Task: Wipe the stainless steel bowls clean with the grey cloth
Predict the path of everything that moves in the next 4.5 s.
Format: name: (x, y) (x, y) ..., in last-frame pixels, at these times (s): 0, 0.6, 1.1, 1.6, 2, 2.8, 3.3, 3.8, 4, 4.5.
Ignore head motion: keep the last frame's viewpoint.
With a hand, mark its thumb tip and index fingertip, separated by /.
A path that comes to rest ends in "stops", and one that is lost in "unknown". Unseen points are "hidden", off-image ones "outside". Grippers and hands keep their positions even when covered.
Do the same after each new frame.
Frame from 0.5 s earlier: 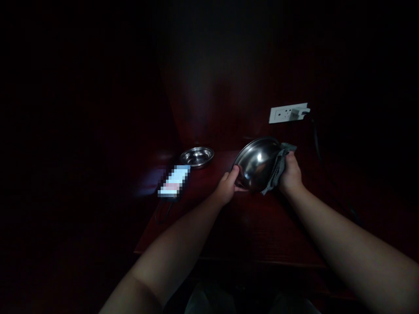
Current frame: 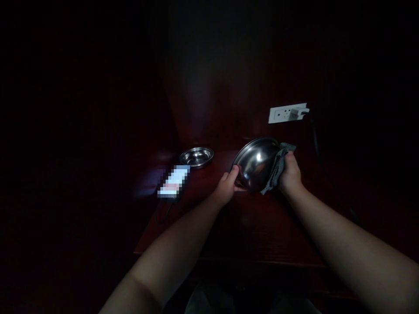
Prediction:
grey cloth: (278, 166) (277, 167) (276, 167) (276, 165) (275, 166) (275, 166) (277, 165) (273, 168) stops
left hand: (236, 164)/(245, 174) (235, 163)/(243, 173) (233, 162)/(241, 170) (232, 162)/(240, 168) (232, 161)/(241, 168) (231, 162)/(246, 166) (228, 161)/(245, 161) (225, 161)/(241, 161) (223, 162)/(240, 161) (223, 163)/(238, 162)
right hand: (290, 153)/(278, 149) (288, 153)/(276, 149) (285, 153)/(275, 150) (286, 151)/(274, 152) (286, 151)/(274, 152) (282, 153)/(278, 148) (287, 152)/(278, 150) (275, 159)/(275, 150) (268, 163)/(274, 151) (270, 163)/(274, 150)

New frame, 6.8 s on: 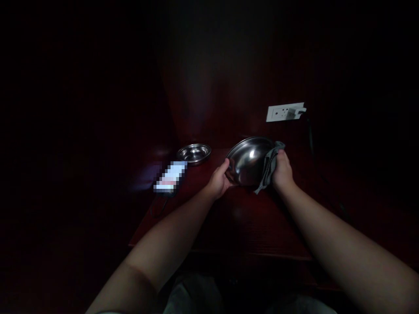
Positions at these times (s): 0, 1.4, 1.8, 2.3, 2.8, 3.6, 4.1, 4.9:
left hand: (227, 159)/(239, 163) (234, 165)/(240, 171) (232, 162)/(236, 166) (239, 166)/(242, 171) (236, 165)/(241, 171) (234, 163)/(241, 168) (235, 163)/(242, 169) (237, 165)/(243, 170)

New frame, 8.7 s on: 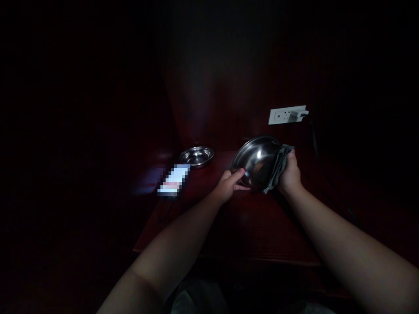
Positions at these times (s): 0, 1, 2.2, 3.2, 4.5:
large stainless steel bowl: (258, 163) (258, 163) (256, 163) (267, 155) (261, 159)
left hand: (244, 170)/(248, 174) (245, 169)/(248, 174) (243, 168)/(247, 173) (256, 178)/(252, 172) (254, 183)/(248, 174)

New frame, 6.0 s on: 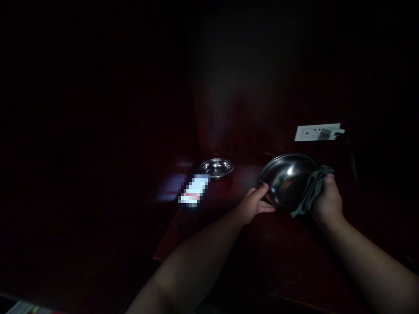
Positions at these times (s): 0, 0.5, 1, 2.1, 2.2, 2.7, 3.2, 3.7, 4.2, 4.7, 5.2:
large stainless steel bowl: (289, 182) (292, 182) (293, 180) (287, 186) (286, 185) (286, 181) (286, 185) (284, 190) (286, 187) stops
grey cloth: hidden (318, 192) hidden (310, 188) (309, 190) (309, 187) (310, 187) (307, 188) (311, 186) (315, 188) (313, 191)
left hand: (266, 185)/(273, 190) (257, 179)/(275, 186) (277, 195)/(271, 188) (253, 177)/(265, 179) (253, 176)/(266, 178) (265, 183)/(269, 187) (262, 183)/(267, 190) (265, 185)/(268, 193) (264, 185)/(269, 192) stops

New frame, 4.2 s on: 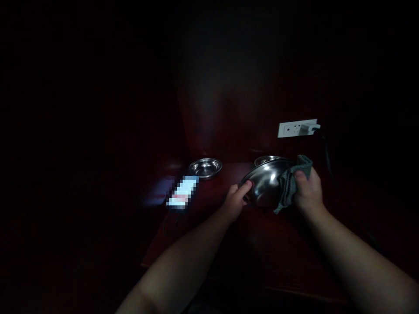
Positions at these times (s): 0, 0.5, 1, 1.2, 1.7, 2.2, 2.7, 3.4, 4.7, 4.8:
large stainless steel bowl: (270, 183) (270, 183) (269, 182) (269, 180) (272, 176) (271, 179) (268, 178) (266, 178) (262, 173) (262, 173)
grey cloth: (291, 181) (295, 182) (294, 184) (293, 186) (295, 180) (293, 179) (286, 179) (285, 181) stops
left hand: (249, 182)/(255, 189) (249, 182)/(254, 188) (249, 183)/(255, 186) (248, 181)/(255, 184) (251, 182)/(256, 186) (249, 185)/(252, 185) (246, 180)/(251, 183) (247, 180)/(252, 181) (241, 174)/(253, 175) (242, 175)/(253, 176)
right hand: (295, 171)/(292, 167) (305, 170)/(292, 170) (309, 169)/(289, 164) (310, 169)/(288, 164) (310, 169)/(293, 167) (299, 170)/(296, 160) (272, 183)/(293, 158) (277, 177)/(291, 161) (287, 170)/(284, 165) (288, 170)/(285, 165)

